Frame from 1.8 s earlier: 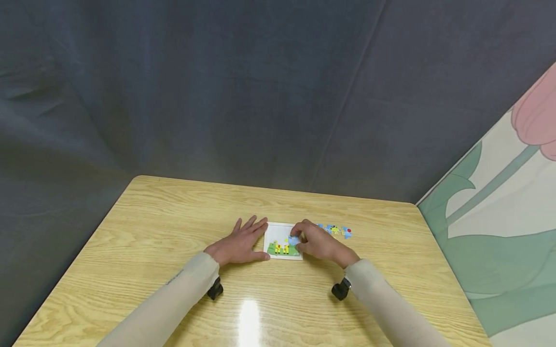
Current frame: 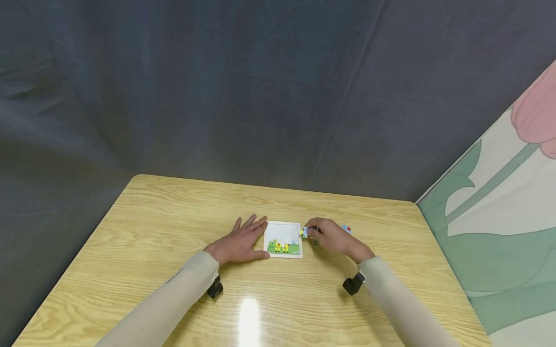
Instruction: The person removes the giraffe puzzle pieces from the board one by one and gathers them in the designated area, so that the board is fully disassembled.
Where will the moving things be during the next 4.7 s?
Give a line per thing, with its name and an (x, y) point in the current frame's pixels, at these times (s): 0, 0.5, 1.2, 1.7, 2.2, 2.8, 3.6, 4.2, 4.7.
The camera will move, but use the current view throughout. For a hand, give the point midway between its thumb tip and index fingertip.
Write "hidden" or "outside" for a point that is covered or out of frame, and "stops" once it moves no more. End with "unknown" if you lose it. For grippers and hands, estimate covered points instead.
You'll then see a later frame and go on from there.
light blue puzzle piece: (305, 233) (325, 234) (347, 238) (349, 244) stops
right hand: (312, 232) (334, 233) (355, 237) (357, 243) (356, 244) (345, 237) (290, 241) (278, 248) (277, 247)

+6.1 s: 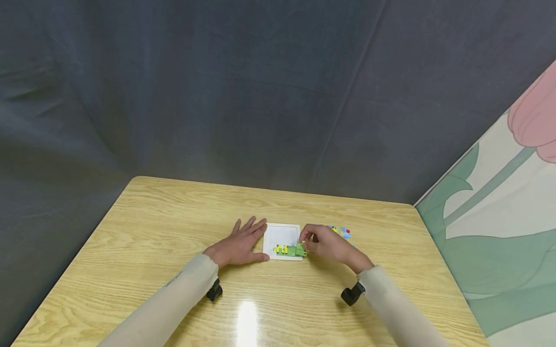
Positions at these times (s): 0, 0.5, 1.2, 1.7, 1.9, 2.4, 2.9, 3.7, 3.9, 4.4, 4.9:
green corner puzzle piece with yellow patch: (301, 250) (320, 254) (321, 260) stops
right hand: (308, 245) (326, 250) (327, 255) (325, 256) (325, 256) (323, 254) (298, 250) (285, 253) (286, 252) (285, 250) (285, 248)

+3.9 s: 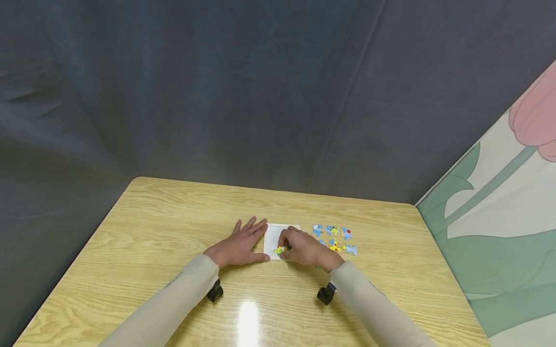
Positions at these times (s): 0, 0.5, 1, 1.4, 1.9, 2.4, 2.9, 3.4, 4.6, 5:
puzzle piece with yellow giraffe legs: (281, 251) (280, 250) (281, 251) (285, 251) (304, 250) (328, 252) (337, 256) (337, 261) stops
right hand: (287, 253) (286, 250) (286, 248) (290, 247) (310, 247) (333, 248) (344, 253) (341, 258) (337, 250) (307, 246)

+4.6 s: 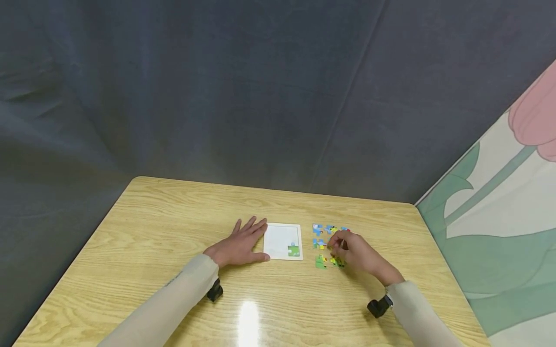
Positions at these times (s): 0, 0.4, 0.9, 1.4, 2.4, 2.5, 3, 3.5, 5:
green grass corner puzzle piece: (294, 251) (294, 251) (292, 249) (293, 249) (295, 248) (295, 248) (295, 251) (303, 249) (354, 263)
right hand: (337, 249) (306, 246) (289, 252) (291, 255) (294, 253) (294, 252) (297, 249) (308, 246) (357, 259)

